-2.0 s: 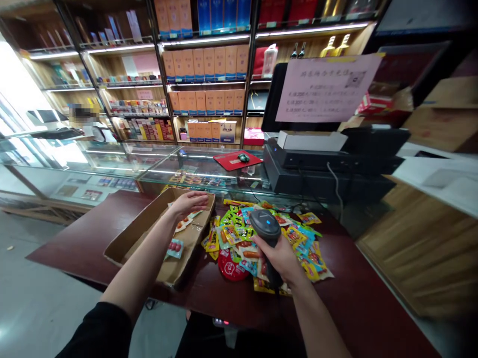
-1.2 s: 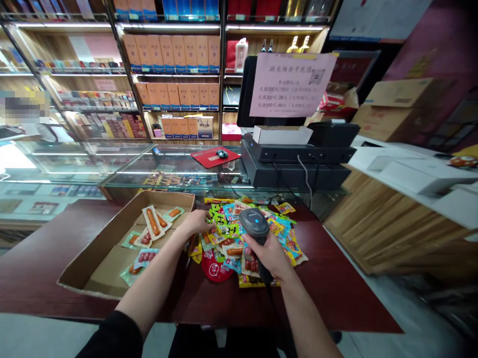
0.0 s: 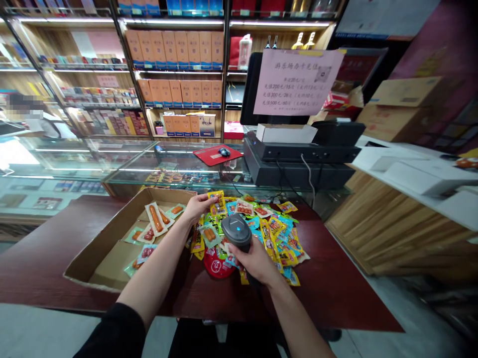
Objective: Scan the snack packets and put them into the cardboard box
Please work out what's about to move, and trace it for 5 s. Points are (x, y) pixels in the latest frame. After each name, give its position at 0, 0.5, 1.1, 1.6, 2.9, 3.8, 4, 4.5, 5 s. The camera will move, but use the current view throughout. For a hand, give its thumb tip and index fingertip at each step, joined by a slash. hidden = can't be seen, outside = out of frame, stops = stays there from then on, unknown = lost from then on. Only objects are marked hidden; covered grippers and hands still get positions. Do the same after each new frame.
gray barcode scanner: (238, 236) (238, 235) (241, 234) (244, 231) (265, 228) (258, 227) (257, 227) (247, 230) (240, 235)
yellow sausage snack packet: (217, 204) (217, 203) (217, 202) (202, 194) (171, 235) stops
lime green snack packet: hidden hidden hidden hidden hidden (226, 226) (230, 225) (225, 207) (226, 206)
left hand: (218, 198)/(219, 198) (218, 198)/(218, 197) (217, 198)/(218, 196) (200, 189)/(202, 188) (228, 204)/(228, 201) (232, 231)/(238, 218) (231, 230)/(235, 217) (226, 210)/(220, 209) (224, 209)/(221, 205)
right hand: (228, 245)/(229, 238) (229, 245)/(230, 239) (230, 242)/(232, 241) (232, 242)/(238, 245) (251, 235)/(257, 241) (247, 233)/(253, 237) (247, 233)/(252, 237) (236, 237)/(240, 242) (230, 241)/(233, 242)

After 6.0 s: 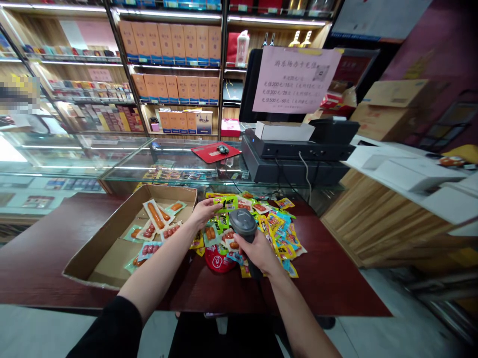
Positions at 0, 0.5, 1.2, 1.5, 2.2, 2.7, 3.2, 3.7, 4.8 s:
gray barcode scanner: (243, 229) (247, 227) (242, 225) (256, 226) (269, 226) (272, 223) (265, 224) (257, 225) (241, 225)
lime green snack packet: (226, 203) (218, 191) (176, 223) (176, 223) (176, 223) (176, 223) (176, 223) (176, 223) hidden
blue sausage snack packet: hidden hidden hidden hidden (243, 219) (244, 221) (229, 206) hidden (217, 197)
left hand: (225, 206)/(222, 202) (217, 194)/(213, 191) (173, 200)/(172, 199) (212, 193)/(209, 191) (236, 218)/(236, 211) (245, 223)/(245, 219) (227, 205)/(223, 200) unknown
right hand: (234, 234)/(238, 240) (236, 235)/(240, 239) (229, 232)/(236, 239) (244, 232)/(249, 236) (258, 229)/(261, 238) (259, 227)/(262, 237) (255, 230)/(259, 239) (246, 229)/(250, 237) (231, 234)/(237, 235)

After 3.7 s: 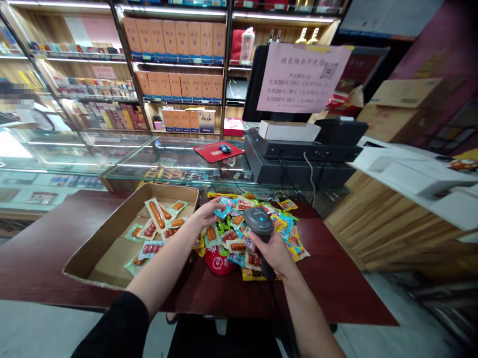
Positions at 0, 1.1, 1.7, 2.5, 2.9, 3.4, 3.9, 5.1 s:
gray barcode scanner: (259, 227) (243, 227) (244, 227) (248, 225) (277, 226) (280, 228) (275, 230) (247, 233)
blue sausage snack packet: hidden (218, 197) (214, 193) (174, 219) stops
blue sausage snack packet: (256, 238) (256, 238) (256, 238) (256, 238) (256, 238) (257, 237) (248, 240) (222, 203)
right hand: (248, 231)/(252, 239) (233, 236)/(238, 237) (233, 235)/(239, 239) (237, 233)/(242, 238) (264, 233)/(269, 238) (268, 232)/(272, 242) (263, 236)/(268, 245) (237, 241)/(239, 241)

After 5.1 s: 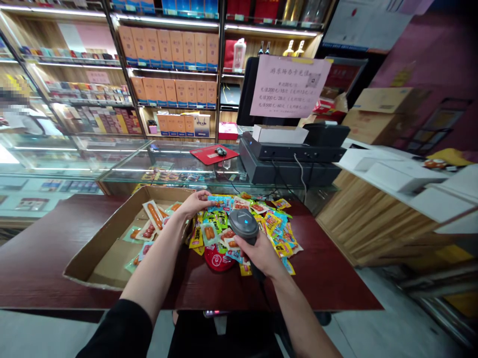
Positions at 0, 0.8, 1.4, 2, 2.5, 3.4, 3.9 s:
gray barcode scanner: (244, 229) (246, 229) (245, 228) (246, 225) (276, 226) (273, 225) (250, 227)
blue sausage snack packet: (220, 202) (220, 203) (186, 192) (155, 234) stops
yellow sausage snack packet: hidden hidden hidden hidden (254, 233) (250, 233) (220, 206)
left hand: (216, 204)/(211, 199) (216, 205)/(210, 199) (184, 194)/(177, 190) (191, 202)/(185, 200) (243, 220)/(240, 218) (243, 230)/(242, 223) (223, 199)/(222, 197)
right hand: (235, 237)/(237, 237) (237, 237)/(239, 237) (234, 235)/(238, 239) (235, 233)/(240, 236) (263, 231)/(268, 238) (261, 230)/(265, 238) (241, 235)/(243, 234)

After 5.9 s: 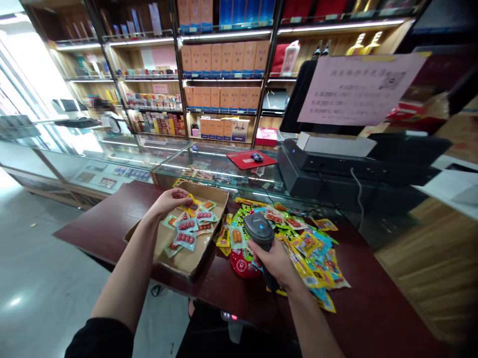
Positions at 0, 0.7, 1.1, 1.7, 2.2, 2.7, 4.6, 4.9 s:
gray barcode scanner: hidden (298, 243) (304, 247) (301, 247) (291, 247) (278, 242) (271, 239) (293, 243)
yellow sausage snack packet: (190, 204) (176, 229) stops
yellow sausage snack packet: (259, 243) (259, 243) (259, 243) (256, 237) (259, 214) (259, 208) (204, 213) (204, 213)
left hand: (193, 199)/(189, 196) (262, 216)/(259, 213) (258, 236)/(265, 234) (254, 242)/(262, 239) (257, 220)/(255, 213) (256, 215)/(251, 208) (216, 195)/(213, 194) (261, 210)/(256, 209)

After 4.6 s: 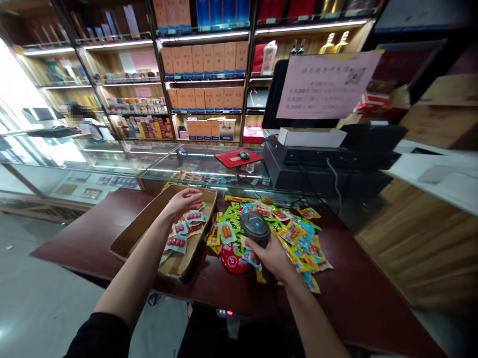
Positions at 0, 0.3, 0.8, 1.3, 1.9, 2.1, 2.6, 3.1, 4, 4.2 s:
gray barcode scanner: (256, 232) (277, 233) (277, 237) (276, 238) (267, 237) (266, 238) (267, 237) (267, 239) (272, 233) (263, 229)
lime green snack packet: (226, 232) (226, 232) (231, 231) (237, 214) (250, 210) (250, 210) (250, 212) (247, 211) (199, 193) (178, 208)
left hand: (202, 195)/(199, 194) (246, 205)/(242, 204) (233, 244)/(230, 226) (237, 219)/(234, 214) (248, 215)/(240, 210) (247, 216)/(240, 209) (245, 215)/(239, 209) (245, 215)/(237, 209) (194, 196)/(188, 193) (171, 196)/(167, 194)
right hand: (246, 238)/(250, 240) (265, 239)/(270, 244) (267, 242)/(271, 252) (265, 242)/(268, 249) (258, 245)/(260, 243) (257, 247)/(259, 246) (258, 247)/(260, 243) (259, 250)/(261, 248) (260, 239)/(265, 244) (252, 237)/(257, 243)

